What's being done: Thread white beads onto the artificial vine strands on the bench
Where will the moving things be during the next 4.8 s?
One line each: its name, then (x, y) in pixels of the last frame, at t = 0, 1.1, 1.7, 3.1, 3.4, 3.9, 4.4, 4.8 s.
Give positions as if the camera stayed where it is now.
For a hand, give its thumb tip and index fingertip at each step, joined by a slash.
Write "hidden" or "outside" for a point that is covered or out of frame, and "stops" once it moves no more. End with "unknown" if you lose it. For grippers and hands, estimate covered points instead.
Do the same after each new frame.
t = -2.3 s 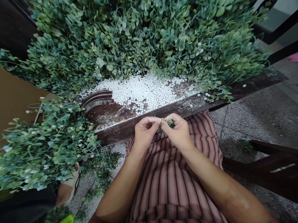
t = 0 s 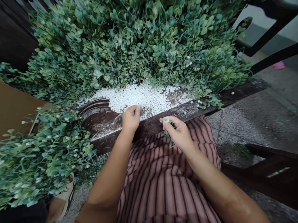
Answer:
left hand: (140, 107)/(143, 111) (156, 128)/(155, 126) (156, 131)/(155, 128) (155, 131)/(152, 129) (155, 130)/(153, 129) (157, 130)/(156, 127) (161, 130)/(159, 128) (159, 131)/(157, 128)
right hand: (163, 122)/(161, 122) (158, 127)/(158, 128) (158, 128)/(157, 129) (159, 129)/(158, 130) (159, 129)/(158, 130) (158, 130)/(158, 130) (159, 129)/(159, 131) (160, 130)/(160, 133)

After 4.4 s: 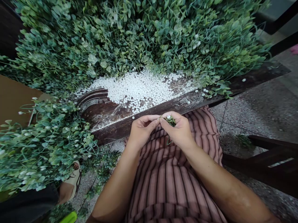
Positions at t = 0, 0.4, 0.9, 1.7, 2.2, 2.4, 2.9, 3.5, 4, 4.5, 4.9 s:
small white bead: (157, 120) (158, 121) hidden hidden hidden hidden hidden (159, 120) (159, 121) (164, 118) (168, 116)

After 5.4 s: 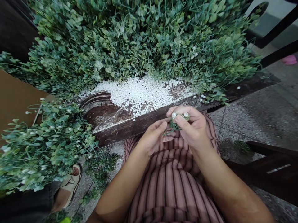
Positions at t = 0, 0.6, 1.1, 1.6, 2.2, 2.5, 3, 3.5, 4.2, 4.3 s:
small green artificial vine sprig: (175, 123) (167, 125) (165, 127) (162, 129) (162, 136) (162, 132) (162, 131) stops
small white bead: (134, 120) (134, 120) (134, 120) (135, 119) (152, 122) (152, 122) hidden hidden hidden hidden
left hand: (172, 124)/(174, 120) (166, 124)/(162, 119) (157, 125)/(154, 118) (135, 118)/(137, 118) (154, 122)/(152, 119) (154, 122)/(152, 121) stops
right hand: (174, 117)/(173, 117) (165, 115)/(164, 115) (161, 118)/(159, 117) (158, 120)/(157, 122) (155, 124)/(156, 129) (157, 124)/(156, 129) (157, 126)/(158, 132) stops

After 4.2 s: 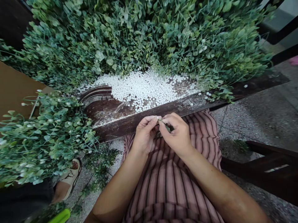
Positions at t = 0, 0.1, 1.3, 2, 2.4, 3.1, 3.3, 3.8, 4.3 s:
small green artificial vine sprig: (165, 128) (165, 128) (173, 145) (173, 129) (171, 113) (163, 106) (158, 108) (151, 117) (120, 123)
left hand: (159, 119)/(156, 119) (160, 119)/(156, 119) (167, 132)/(161, 129) (165, 112)/(162, 112) (163, 102)/(160, 102) (155, 100)/(152, 100) (149, 102)/(151, 101) (145, 106)/(149, 106) (104, 108)/(107, 108)
right hand: (162, 123)/(162, 129) (162, 123)/(162, 128) (166, 130)/(169, 139) (167, 115)/(167, 123) (166, 107)/(171, 114) (157, 104)/(162, 109) (154, 103)/(159, 110) (148, 104)/(152, 113) (109, 108)/(118, 111)

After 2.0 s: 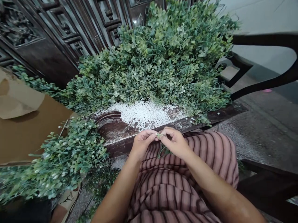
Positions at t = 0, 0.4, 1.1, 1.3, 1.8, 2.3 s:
small green artificial vine sprig: (164, 146) (163, 135) (158, 130) (155, 132) (150, 137) (132, 142)
left hand: (158, 135)/(157, 134) (158, 128)/(156, 128) (153, 126)/(151, 126) (149, 128)/(150, 127) (146, 130)/(149, 130) (122, 132)/(123, 132)
right hand: (160, 137)/(160, 142) (159, 131)/(162, 136) (154, 129)/(157, 133) (152, 128)/(155, 133) (148, 129)/(151, 134) (127, 133)/(130, 134)

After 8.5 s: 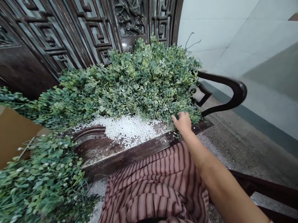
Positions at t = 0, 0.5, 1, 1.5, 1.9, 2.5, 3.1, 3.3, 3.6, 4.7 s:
small green artificial vine sprig: hidden (151, 127) (135, 159) (142, 165) (144, 165) (138, 169) (136, 171) (136, 171) (135, 172) (135, 175)
right hand: (173, 117)/(176, 116) (156, 125)/(157, 124) (139, 158)/(140, 148) (140, 156)/(140, 155) (141, 155)/(144, 158) (133, 161)/(135, 163) (134, 161)/(135, 164) (135, 161)/(137, 165) (135, 162)/(137, 165) (137, 164)/(138, 167)

